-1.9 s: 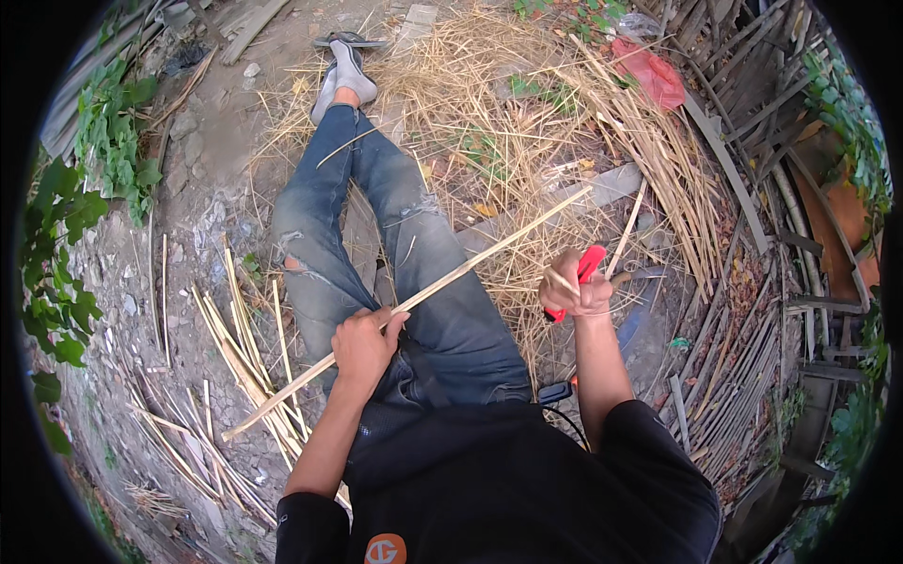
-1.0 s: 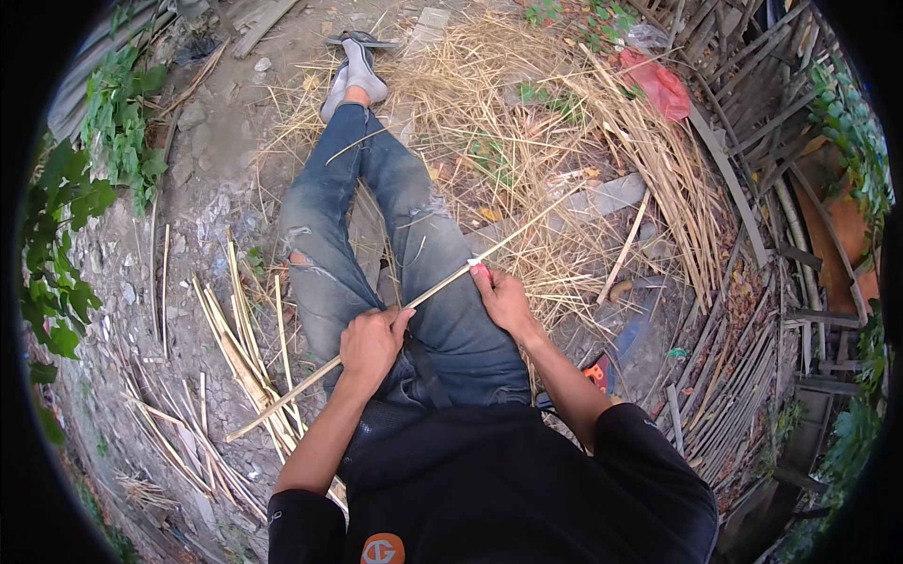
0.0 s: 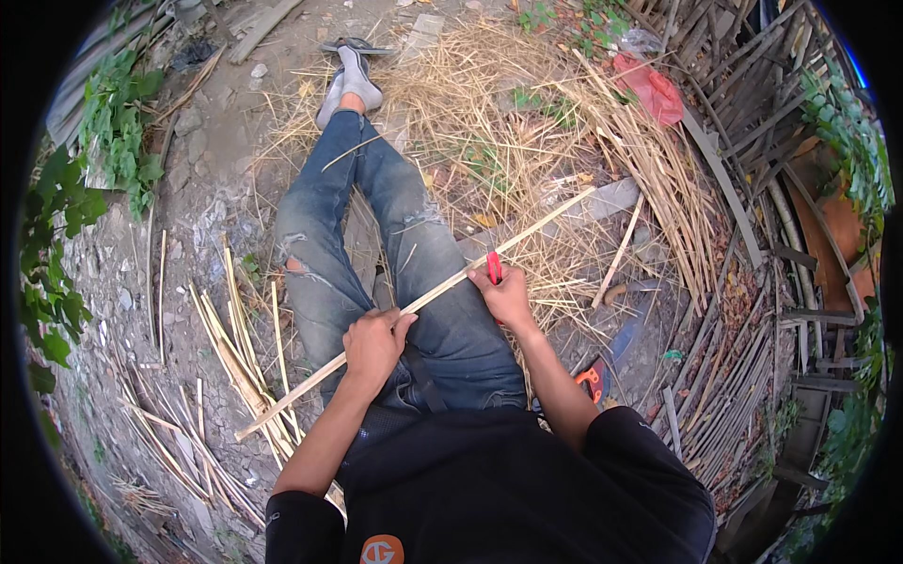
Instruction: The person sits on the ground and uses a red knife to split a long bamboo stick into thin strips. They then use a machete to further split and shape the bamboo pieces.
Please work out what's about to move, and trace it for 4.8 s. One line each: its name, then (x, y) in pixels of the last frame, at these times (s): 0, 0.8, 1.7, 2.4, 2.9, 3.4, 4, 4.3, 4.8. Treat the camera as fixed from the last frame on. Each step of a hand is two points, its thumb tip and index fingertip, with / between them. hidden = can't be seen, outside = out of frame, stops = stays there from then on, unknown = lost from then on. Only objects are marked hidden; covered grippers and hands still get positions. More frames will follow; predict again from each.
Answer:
long bamboo strip: (420, 302) (421, 302) (423, 301) (421, 302) (423, 300) (433, 255) (184, 92) (379, 230) (415, 266)
red utility knife: (494, 268) (498, 264) (509, 289) (527, 245) (474, 279) (505, 265) (441, 275) (461, 252) (519, 236)
left hand: (413, 317)/(398, 315) (414, 320)/(399, 318) (414, 319)/(396, 324) (405, 324)/(392, 320) (409, 319)/(396, 325) (396, 288)/(387, 290) (185, 88)/(203, 71) (391, 228)/(391, 211) (404, 322)/(387, 291)
right hand: (471, 271)/(473, 277) (495, 258)/(499, 274) (502, 260)/(492, 284) (522, 238)/(526, 258) (469, 276)/(475, 299) (488, 248)/(478, 252) (415, 263)/(398, 256) (470, 209)/(432, 199) (526, 201)/(509, 210)

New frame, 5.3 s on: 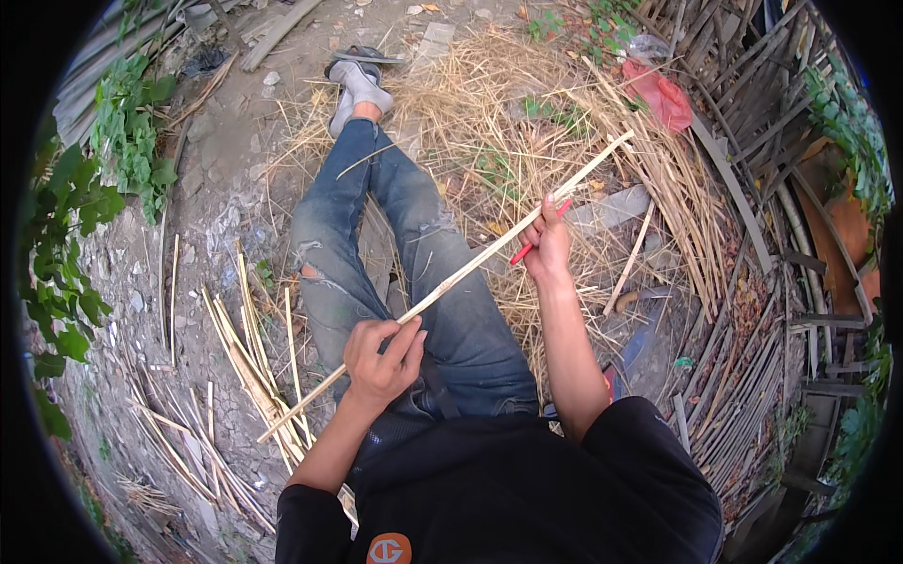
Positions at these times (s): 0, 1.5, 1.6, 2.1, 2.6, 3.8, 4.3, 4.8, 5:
long bamboo strip: (449, 283) (451, 290) (449, 289) (448, 267) (495, 258) (483, 249) (481, 255) (445, 277) (430, 309)
red utility knife: (542, 231) (456, 308) (453, 312) (492, 292) (484, 299) (487, 275) (469, 295) (433, 317) (471, 286)
left hand: (421, 333)/(412, 309) (424, 331)/(423, 319) (419, 335)/(418, 321) (398, 349)/(410, 346) (457, 302)/(454, 293) (434, 313)/(431, 303) (438, 312)/(436, 304) (393, 347)/(393, 336) (363, 392)/(364, 379)
right hand: (552, 194)/(539, 207) (446, 312)/(469, 317) (442, 315)/(465, 320) (481, 287)/(494, 301) (476, 302)/(492, 309) (479, 278)/(495, 287) (460, 298)/(482, 312) (426, 320)/(454, 326) (463, 287)/(480, 303)

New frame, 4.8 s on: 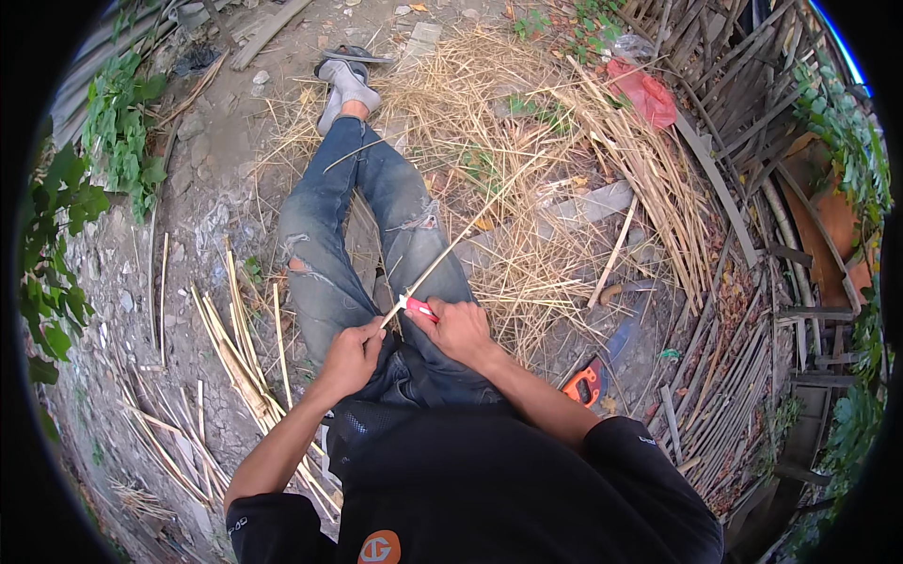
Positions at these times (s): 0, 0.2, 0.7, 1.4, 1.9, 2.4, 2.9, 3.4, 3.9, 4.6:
long bamboo strip: (430, 269) (416, 300) (419, 327) (414, 234) (469, 252) (443, 278) (375, 344) (398, 305) (409, 305) (382, 327)
red utility knife: (419, 309) (456, 278) (577, 230) (617, 220) (467, 286) (455, 286) (641, 233) (481, 269) (485, 264) (531, 234)
left hand: (381, 338)/(380, 328) (351, 382)/(352, 370) (314, 407)/(323, 389) (332, 340)/(345, 352) (423, 299)/(419, 310) (405, 319)/(398, 324) (293, 417)/(298, 427) (356, 346)/(349, 349) (376, 341)/(366, 338) (315, 381)/(310, 377)
right hand: (413, 311)/(440, 318) (448, 279)/(465, 295) (572, 222)/(577, 237) (609, 213)/(622, 229) (458, 288)/(475, 302) (447, 287)/(468, 299) (636, 222)/(636, 245) (473, 268)/(490, 284) (478, 261)/(492, 280) (530, 230)/(528, 240)

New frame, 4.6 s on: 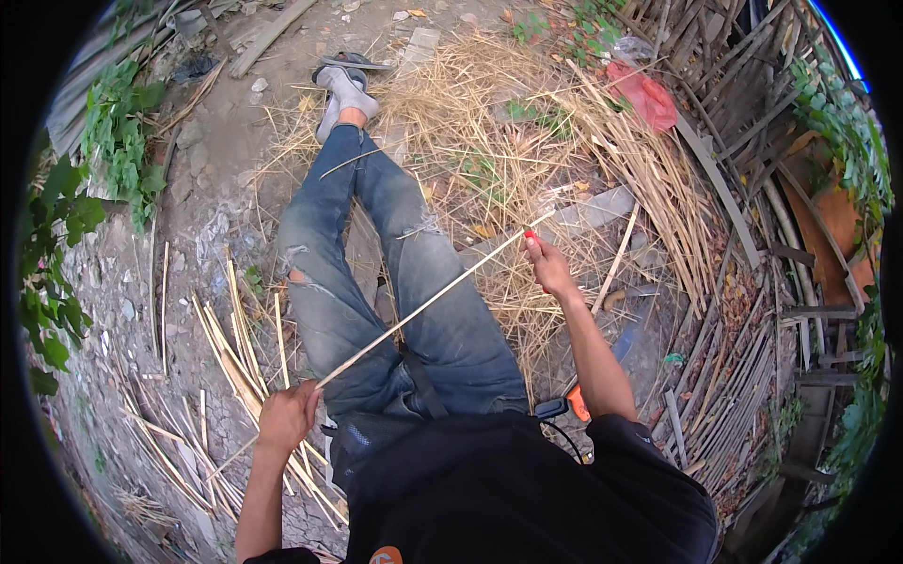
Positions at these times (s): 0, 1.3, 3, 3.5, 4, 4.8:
long bamboo strip: (384, 337) (439, 289) (432, 295) (433, 295) (400, 323) (392, 341)
red utility knife: (533, 241) (454, 286) (510, 257) (474, 279) (513, 246) (552, 237)
left hand: (318, 393)/(312, 388) (427, 305)/(417, 313) (423, 311)/(412, 316) (421, 311)/(411, 319) (356, 364)/(349, 363) (305, 410)/(304, 399)
right hand: (533, 238)/(530, 247) (454, 284)/(459, 301) (513, 251)/(509, 270) (466, 276)/(480, 289) (508, 246)/(518, 265) (544, 237)/(559, 244)

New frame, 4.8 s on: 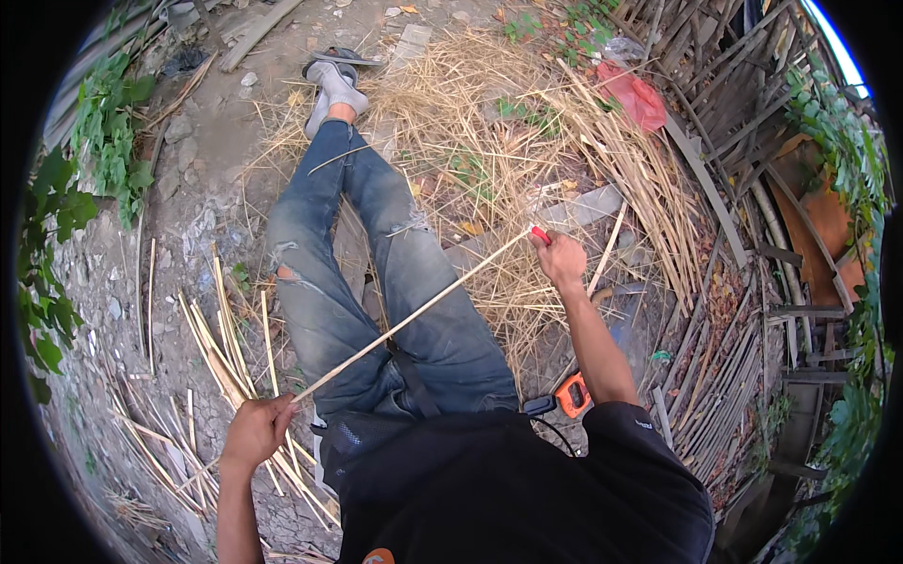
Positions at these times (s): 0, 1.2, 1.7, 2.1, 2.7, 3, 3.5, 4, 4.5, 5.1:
long bamboo strip: (381, 340) (353, 325) (361, 322) (362, 322) (361, 322) (362, 322) (381, 305) (416, 284) stops
red utility knife: (540, 235) (550, 234) (490, 235) (503, 224) (492, 220) (484, 230) (471, 244) (448, 278) (495, 222) (447, 263)
left hand: (294, 410)/(293, 400) (259, 402)/(251, 411) (281, 391)/(275, 401) (280, 391)/(275, 401) (285, 392)/(277, 402) (285, 389)/(276, 399) (334, 345)/(324, 354) (403, 299)/(392, 309) (391, 313)/(379, 321) (401, 306)/(390, 319)
right hand: (532, 235)/(546, 242) (540, 228)/(541, 242) (468, 227)/(474, 242) (505, 224)/(499, 242) (489, 213)/(493, 232) (484, 223)/(486, 235) (470, 240)/(475, 258) (446, 277)/(452, 288) (493, 217)/(501, 241) (445, 261)/(451, 278)

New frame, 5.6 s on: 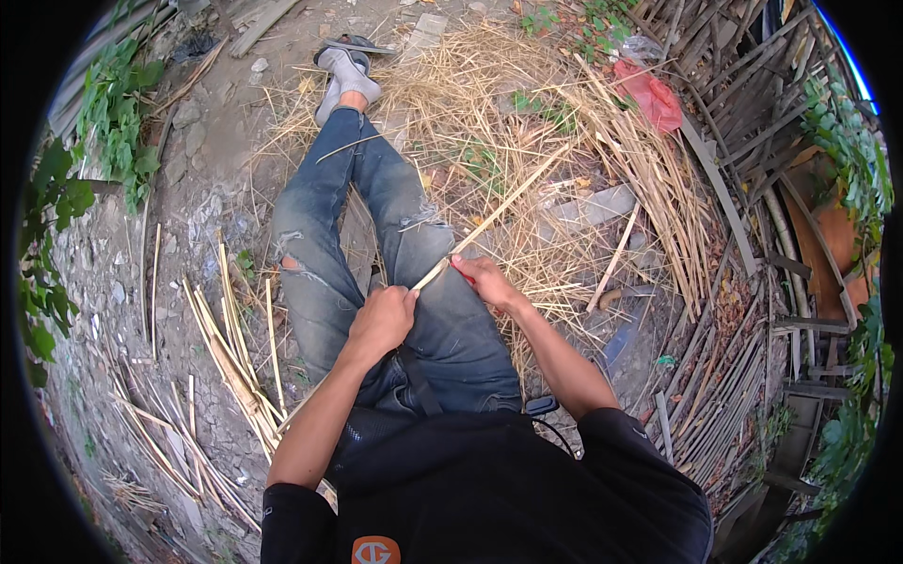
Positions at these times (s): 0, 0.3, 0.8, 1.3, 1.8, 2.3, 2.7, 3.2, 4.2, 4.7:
long bamboo strip: (425, 281) (425, 278) (423, 273) (427, 265) (425, 268) (422, 268) (425, 260) (419, 239) (424, 247) (407, 257)
red utility knife: (461, 266) (494, 264) (460, 272) (512, 231) (497, 231) (473, 234) (523, 215) (583, 223) (444, 247) (506, 194)
left hand: (414, 291)/(405, 306) (415, 291)/(402, 302) (412, 285)/(401, 298) (405, 289)/(398, 313) (405, 288)/(395, 307) (403, 291)/(396, 312) (384, 302)/(372, 314) (366, 307)/(359, 321) (375, 314)/(372, 304) (345, 335)/(338, 321)
right hand: (455, 254)/(456, 287) (477, 232)/(480, 265) (436, 296)/(440, 294) (488, 236)/(504, 232) (476, 219)/(474, 230) (451, 228)/(458, 243) (510, 192)/(504, 207) (585, 199)/(581, 201) (434, 250)/(459, 255) (496, 187)/(503, 207)

